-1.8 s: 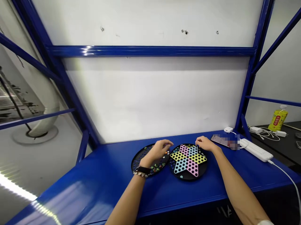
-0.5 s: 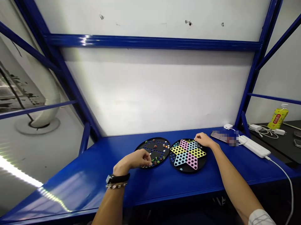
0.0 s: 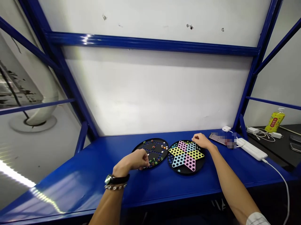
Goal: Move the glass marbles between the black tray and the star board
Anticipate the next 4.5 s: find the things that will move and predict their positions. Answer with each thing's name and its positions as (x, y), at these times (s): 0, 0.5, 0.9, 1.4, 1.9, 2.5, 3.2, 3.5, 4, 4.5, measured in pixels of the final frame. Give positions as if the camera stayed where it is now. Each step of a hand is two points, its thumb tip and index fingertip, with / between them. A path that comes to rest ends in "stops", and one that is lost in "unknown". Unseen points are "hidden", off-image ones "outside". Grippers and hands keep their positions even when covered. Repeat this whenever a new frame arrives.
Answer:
left hand: (148, 165)/(146, 166) (167, 145)/(167, 146) (173, 151)/(173, 146) (162, 145)/(160, 144) (149, 163)/(150, 159) (154, 164)/(154, 164) (161, 154)/(160, 155) (171, 148)/(172, 148) (159, 149)/(163, 144) (157, 147)/(158, 147)
right hand: (192, 139)/(194, 142) (165, 142)/(164, 152) (169, 149)/(173, 153) (199, 152)/(200, 151) (195, 143)/(196, 144) (192, 143)/(193, 145) (186, 143)/(188, 145) (171, 142)/(171, 151) (180, 134)/(180, 140) (179, 135)/(179, 142)

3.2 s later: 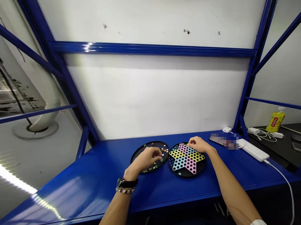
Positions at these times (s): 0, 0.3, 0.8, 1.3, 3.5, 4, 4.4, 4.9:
left hand: (162, 156)/(161, 158) (172, 150)/(173, 150) (160, 152)/(164, 146) (158, 150)/(159, 150) (178, 153)/(180, 154) (145, 157)/(145, 157) (147, 148)/(148, 144) (159, 141)/(159, 141)
right hand: (187, 145)/(189, 147) (171, 145)/(172, 153) (181, 136)/(181, 142) (180, 137)/(180, 144) unknown

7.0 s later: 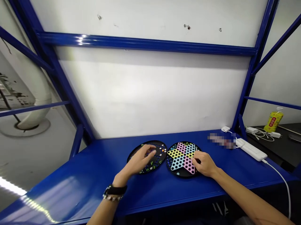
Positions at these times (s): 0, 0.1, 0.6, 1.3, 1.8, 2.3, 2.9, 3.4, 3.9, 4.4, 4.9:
handful of green glass marbles: (150, 167) (151, 167) (151, 167) (151, 168) (151, 168) hidden hidden (159, 160) (184, 158) (182, 171) (181, 173)
left hand: (156, 151)/(156, 149) (158, 160)/(156, 158) (158, 165)/(153, 168) (156, 162)/(151, 171) (153, 159)/(149, 168) (162, 161)/(158, 164) (162, 160)/(157, 167) (160, 149)/(156, 162) (185, 149)/(183, 162) (187, 170)/(183, 171) (162, 148)/(164, 146)

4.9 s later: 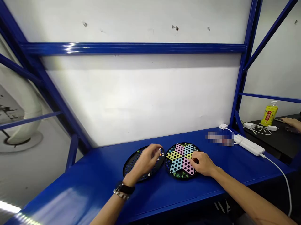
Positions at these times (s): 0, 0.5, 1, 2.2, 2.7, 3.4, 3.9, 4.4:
round black tray with printed game underside: (143, 163) (143, 163) (143, 163) (143, 163) (139, 168) (186, 171) (183, 160) (184, 160)
left hand: (160, 151)/(162, 149) (149, 151)/(149, 152) (173, 171)/(171, 174) (178, 168)/(182, 169) (151, 181)/(147, 185) (164, 146)/(165, 150) (170, 154)/(170, 149) (179, 168)/(176, 147)
right hand: (191, 159)/(199, 163) (191, 160)/(198, 164) (191, 159)/(198, 164) (191, 160)/(198, 164) (191, 160)/(198, 164) (194, 149)/(196, 151) (191, 148)/(192, 145) (188, 167)/(185, 144)

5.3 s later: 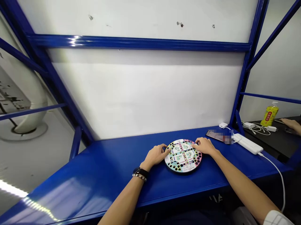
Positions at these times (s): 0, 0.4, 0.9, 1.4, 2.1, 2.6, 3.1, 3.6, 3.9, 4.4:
round black tray with printed game underside: (183, 156) (183, 156) (182, 156) (157, 155) (126, 155) (148, 154) stops
left hand: (170, 149)/(168, 149) (170, 149)/(168, 149) (169, 142)/(167, 146) unknown
right hand: (192, 145)/(196, 145) (193, 144)/(199, 146) (193, 136)/(199, 143) (196, 132)/(198, 142) (194, 136)/(198, 144) (192, 138)/(199, 144) (192, 140)/(199, 145) stops

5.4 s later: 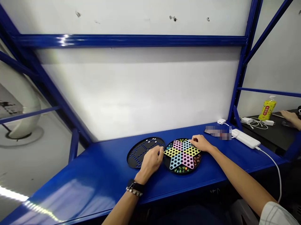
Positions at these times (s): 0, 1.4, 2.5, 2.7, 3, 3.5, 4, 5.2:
handful of light blue glass marbles: (170, 146) (170, 146) (170, 145) (169, 145) (163, 148) (153, 154) stops
left hand: (163, 148)/(161, 157) (160, 149)/(163, 146) (172, 143)/(168, 150) (173, 142)/(167, 150) (166, 137)/(163, 147) (159, 134)/(161, 141) (182, 140)/(181, 140) (187, 137)/(185, 139)
right hand: (189, 140)/(195, 144) (190, 141)/(194, 144) (189, 141)/(194, 144) (189, 141)/(194, 144) (190, 141)/(194, 144) (189, 139)/(194, 143) (193, 133)/(195, 140) (191, 138)/(194, 142)

